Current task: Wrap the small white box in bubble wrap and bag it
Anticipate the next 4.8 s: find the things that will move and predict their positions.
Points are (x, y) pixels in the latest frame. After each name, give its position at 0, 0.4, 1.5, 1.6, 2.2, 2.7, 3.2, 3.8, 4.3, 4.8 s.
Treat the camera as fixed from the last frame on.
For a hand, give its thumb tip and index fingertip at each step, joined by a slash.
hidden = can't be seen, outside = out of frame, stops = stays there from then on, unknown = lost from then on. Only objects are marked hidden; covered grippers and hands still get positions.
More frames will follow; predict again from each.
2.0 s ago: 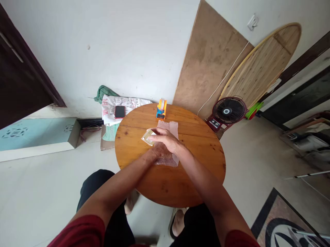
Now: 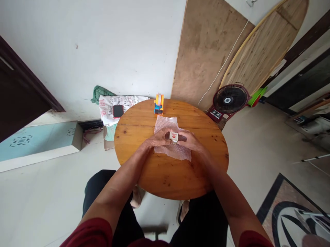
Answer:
bubble wrap sheet: (171, 139) (171, 140) (173, 142) (171, 143) (173, 143) (175, 142) (174, 141) (175, 135) (176, 134) (172, 130)
right hand: (178, 142)/(175, 135) (181, 138)/(177, 132) (185, 135)/(184, 134) (185, 135)/(184, 134) (186, 134)/(184, 132) (186, 134)/(184, 133) (186, 134)/(185, 132) (186, 133)/(184, 133) (191, 133)/(187, 131) (174, 144)/(172, 133)

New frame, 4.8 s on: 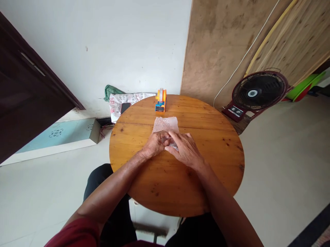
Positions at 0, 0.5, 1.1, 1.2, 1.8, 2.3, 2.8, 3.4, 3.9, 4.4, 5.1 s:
bubble wrap sheet: (167, 131) (168, 135) (172, 138) (171, 138) (170, 138) (167, 137) (168, 139) (167, 139) (170, 139) (172, 140) (177, 136)
left hand: (170, 141)/(170, 141) (170, 140)/(168, 142) (172, 141)/(168, 142) (172, 141)/(168, 141) (172, 141)/(170, 137) (172, 141)/(169, 139) (166, 141)/(160, 139) (165, 143)/(154, 143) unknown
right hand: (166, 148)/(166, 134) (176, 139)/(178, 143) (178, 141)/(180, 143) (179, 141)/(180, 143) (180, 140)/(177, 144) (174, 148)/(175, 145) (173, 149)/(176, 146) (173, 149)/(176, 145) (173, 148)/(176, 144) (172, 148)/(175, 144) (175, 149)/(176, 141)

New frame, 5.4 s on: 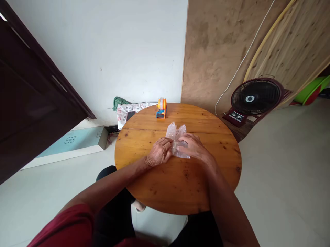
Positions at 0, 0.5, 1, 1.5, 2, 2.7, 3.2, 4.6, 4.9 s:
bubble wrap sheet: (176, 140) (176, 142) (176, 140) (174, 139) (171, 140) (168, 140) (169, 138) (172, 138) (172, 139)
left hand: (170, 150)/(175, 147) (172, 150)/(175, 146) (172, 150)/(175, 147) (173, 151)/(177, 147) (171, 149)/(172, 142) (171, 144)/(168, 145) (171, 147)/(168, 146) (169, 148)/(174, 142) (169, 148)/(174, 143)
right hand: (179, 148)/(178, 143) (182, 143)/(183, 145) (179, 146)/(184, 149) (176, 141)/(180, 136) (177, 143)/(181, 133) (174, 152)/(172, 135) (173, 150)/(168, 133) (180, 133)/(181, 129) (173, 132)/(175, 132)

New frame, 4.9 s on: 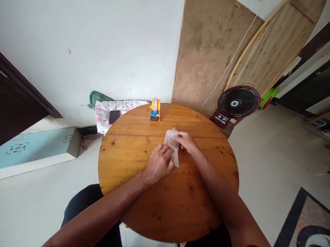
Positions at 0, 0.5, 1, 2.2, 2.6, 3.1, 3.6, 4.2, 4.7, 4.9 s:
small white box with red logo: hidden hidden hidden hidden (172, 161) (172, 163) (170, 166) (173, 163) (174, 146) (174, 146)
bubble wrap sheet: (172, 146) (172, 146) (172, 144) (173, 154) (172, 160) (172, 162) (170, 165) (173, 161) (174, 145) (174, 145)
left hand: (171, 158)/(175, 152) (170, 160)/(175, 155) (170, 159)/(174, 156) (170, 158)/(168, 150) (167, 159)/(168, 150) (166, 160)/(171, 156) (163, 168)/(175, 154) (169, 162)/(178, 153) (178, 143)/(177, 142) (176, 138)/(177, 140)
right hand: (172, 138)/(174, 138) (171, 139)/(175, 140) (173, 138)/(174, 136) (174, 154)/(177, 154) (175, 159)/(173, 158) (175, 165)/(170, 165) (175, 175)/(170, 164) (178, 167)/(173, 158) (176, 148)/(174, 141) (175, 147)/(174, 139)

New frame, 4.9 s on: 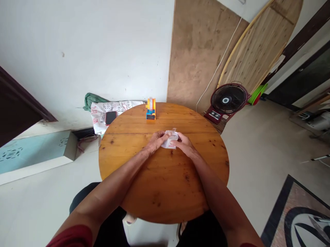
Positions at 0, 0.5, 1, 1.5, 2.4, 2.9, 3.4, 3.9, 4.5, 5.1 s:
left hand: (171, 133)/(172, 135) (175, 141)/(177, 136) (174, 142)/(175, 137) (177, 148)/(178, 141) (176, 145)/(175, 138) (171, 141)/(171, 136) (165, 138)/(169, 131) (167, 140)/(172, 129) (170, 137)/(171, 133) (170, 137)/(170, 134)
right hand: (171, 141)/(170, 135) (174, 137)/(172, 135) (176, 136)/(172, 134) (181, 134)/(180, 135) (178, 138)/(175, 140) (174, 142)/(169, 139) (177, 142)/(175, 134) (170, 146)/(174, 129) (172, 144)/(173, 133) (173, 143)/(169, 135)

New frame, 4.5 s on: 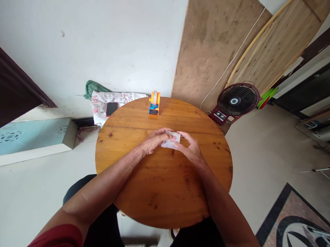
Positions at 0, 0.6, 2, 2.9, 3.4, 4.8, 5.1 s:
left hand: (174, 137)/(174, 132) (174, 137)/(173, 133) (170, 134)/(170, 125) (172, 139)/(174, 139) (169, 141)/(175, 138) (167, 147)/(173, 134) (169, 151)/(174, 132)
right hand: (175, 144)/(176, 132) (176, 144)/(172, 135) (173, 145)/(176, 129) (172, 149)/(174, 132) (172, 150)/(172, 133) (174, 151)/(173, 133) (173, 152)/(172, 135)

